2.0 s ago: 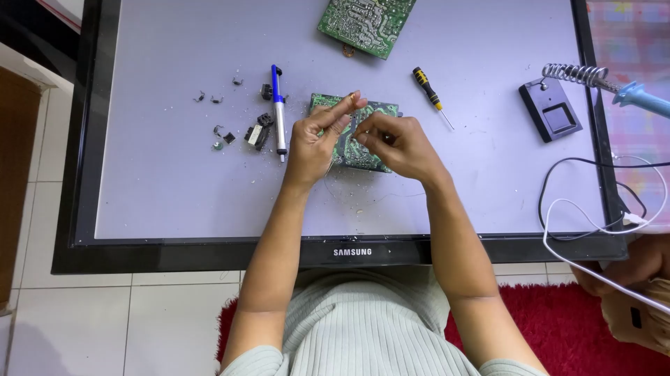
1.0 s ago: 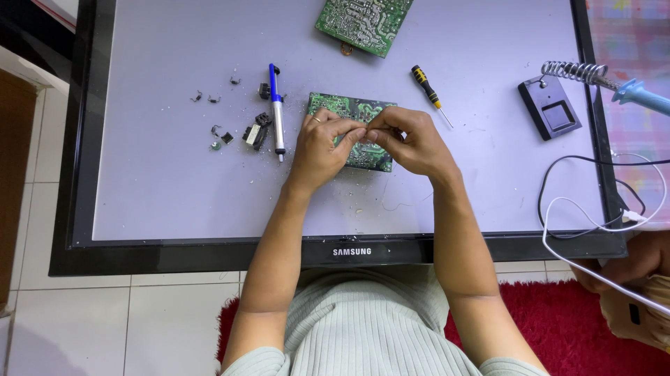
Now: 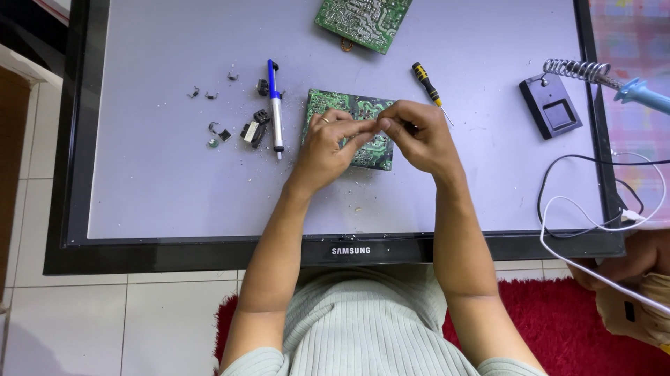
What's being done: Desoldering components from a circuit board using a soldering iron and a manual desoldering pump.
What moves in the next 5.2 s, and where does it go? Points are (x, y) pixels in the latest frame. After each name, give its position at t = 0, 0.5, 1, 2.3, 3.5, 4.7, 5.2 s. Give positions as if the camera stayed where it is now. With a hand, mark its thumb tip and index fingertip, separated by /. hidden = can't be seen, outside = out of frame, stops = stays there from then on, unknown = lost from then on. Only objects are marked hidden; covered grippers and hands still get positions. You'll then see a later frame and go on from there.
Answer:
coil of thin copper wire: (372, 126) (356, 97) (355, 118) (372, 127) (352, 112) (361, 120) (370, 121)
left hand: (369, 134)/(379, 124) (349, 112)/(360, 92) (347, 117)/(361, 114) (365, 127)/(372, 121) (348, 109)/(357, 106) (359, 119)/(362, 119) (369, 124)/(368, 119)
right hand: (379, 121)/(376, 127) (361, 129)/(357, 137) (371, 119)/(367, 126) (380, 114)/(379, 118) (353, 124)/(364, 100) (361, 123)/(363, 123) (371, 120)/(371, 119)

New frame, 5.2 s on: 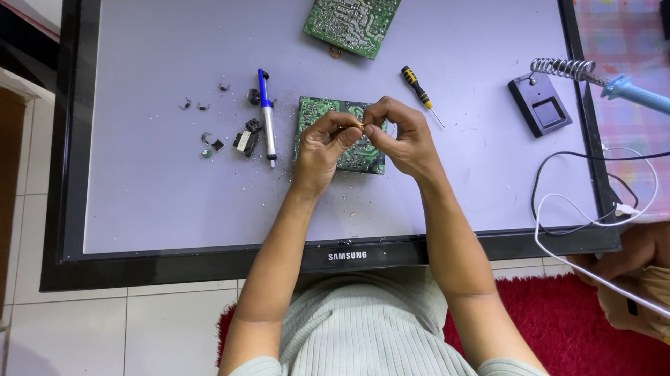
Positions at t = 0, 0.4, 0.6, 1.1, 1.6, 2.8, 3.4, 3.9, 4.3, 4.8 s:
coil of thin copper wire: (361, 126) (359, 124) (357, 128) (353, 126) (335, 119) (354, 124) (356, 121) (318, 109) (330, 111) (352, 117)
left hand: (360, 130)/(360, 125) (362, 129)/(358, 113) (359, 130)/(359, 129) (347, 122)/(350, 125) (325, 112)/(329, 113) (336, 109)/(341, 112) (336, 111)/(340, 111) (305, 100)/(311, 100) (317, 104)/(323, 106) (342, 111)/(346, 112)
right hand: (363, 126)/(362, 124) (361, 129)/(364, 131) (358, 132)/(363, 134) (358, 127)/(357, 127) (382, 117)/(378, 117) (364, 110)/(351, 115) (352, 128)/(347, 119) (363, 138)/(358, 134) (381, 132)/(378, 128) (359, 122)/(361, 112)

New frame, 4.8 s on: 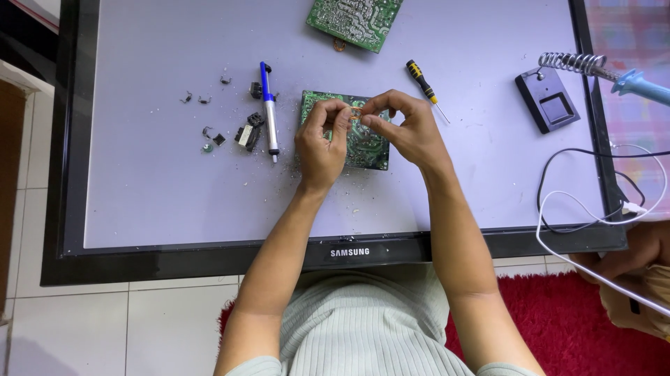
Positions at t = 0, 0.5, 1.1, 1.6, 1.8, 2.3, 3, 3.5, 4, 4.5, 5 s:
coil of thin copper wire: (355, 114) (362, 115) (347, 115) (359, 121) (364, 123) (370, 127) (367, 121) (369, 130) (364, 123) (359, 114) (338, 113)
left hand: (345, 108)/(348, 109) (354, 117)/(357, 106) (345, 109)/(345, 107) (356, 114)/(356, 108) (359, 116)/(359, 110) (368, 123)/(366, 117) (363, 120)/(363, 115) (368, 124)/(368, 119) (360, 117)/(360, 113) (349, 110)/(349, 107) (331, 106)/(332, 100)
right hand: (362, 119)/(364, 108) (371, 111)/(368, 111) (375, 98)/(371, 99) (372, 98)/(370, 94) (375, 98)/(372, 96) (374, 100)/(372, 99) (369, 103)/(368, 103) (379, 94)/(377, 94) (367, 105)/(366, 105) (348, 122)/(353, 112) (367, 126)/(354, 120)

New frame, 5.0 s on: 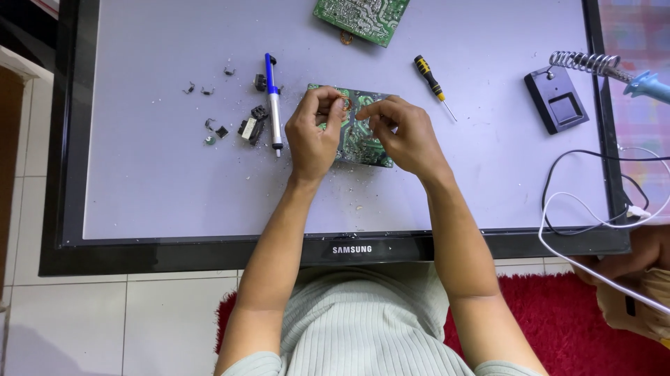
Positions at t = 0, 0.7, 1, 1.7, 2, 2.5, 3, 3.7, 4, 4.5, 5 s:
coil of thin copper wire: (344, 108) (367, 113) (371, 113) (369, 111) (361, 108) (360, 104) (353, 105) (372, 126) (368, 121) stops
left hand: (338, 100)/(339, 94) (363, 115)/(360, 110) (365, 114)/(366, 108) (366, 112)/(366, 107) (355, 109)/(355, 104) (351, 109)/(353, 105) (343, 106)/(355, 95) (374, 121)/(375, 120) (364, 113)/(370, 111) stops
right hand: (374, 122)/(360, 115) (394, 92)/(378, 91) (386, 94)/(381, 89) (370, 103)/(366, 101) (365, 103)/(358, 98) (361, 106)/(358, 100) (394, 91)/(383, 93) (397, 90)/(384, 92) (401, 91)/(379, 91) (379, 104)/(372, 103) (367, 114)/(359, 104)

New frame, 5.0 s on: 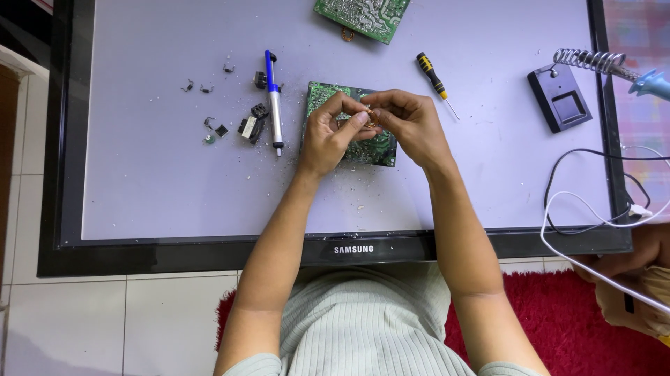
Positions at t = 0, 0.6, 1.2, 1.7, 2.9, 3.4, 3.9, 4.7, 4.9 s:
coil of thin copper wire: (370, 118) (376, 125) (371, 120) (365, 117) (374, 124) (368, 113) (368, 110) (359, 107) (355, 108)
left hand: (365, 112)/(368, 109) (374, 122)/(377, 121) (363, 114)/(366, 113) (356, 111)/(357, 108) (372, 118)/(373, 113) (363, 109)/(369, 105) (360, 106)/(359, 105) stops
right hand: (369, 113)/(361, 102) (367, 112)/(369, 103) (374, 112)/(371, 112) (352, 132)/(364, 116) (385, 90)/(386, 103) (371, 109)/(371, 119) (375, 99)/(365, 101) (366, 108)/(365, 104) (355, 117)/(362, 104)

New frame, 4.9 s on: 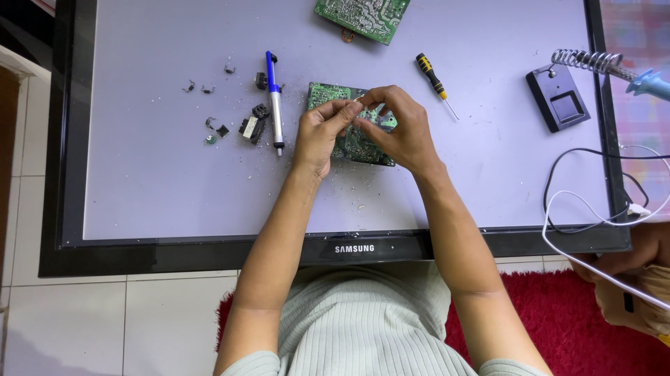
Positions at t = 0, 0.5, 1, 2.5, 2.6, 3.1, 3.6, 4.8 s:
coil of thin copper wire: (356, 109) (366, 108) (371, 117) (361, 109) (361, 108) (373, 119) (379, 124) (364, 111)
left hand: (357, 104)/(357, 107) (360, 108)/(363, 103) (365, 114)/(366, 113) (358, 108)/(359, 112) (360, 107)/(359, 113) (371, 115)/(373, 114) (378, 120)/(382, 118) (362, 109)/(361, 114)
right hand: (355, 117)/(363, 104) (377, 98)/(374, 103) (375, 104)/(373, 109) (365, 109)/(361, 102) (368, 107)/(364, 106) (375, 106)/(373, 109) (379, 118)/(375, 119) (363, 115)/(367, 108)

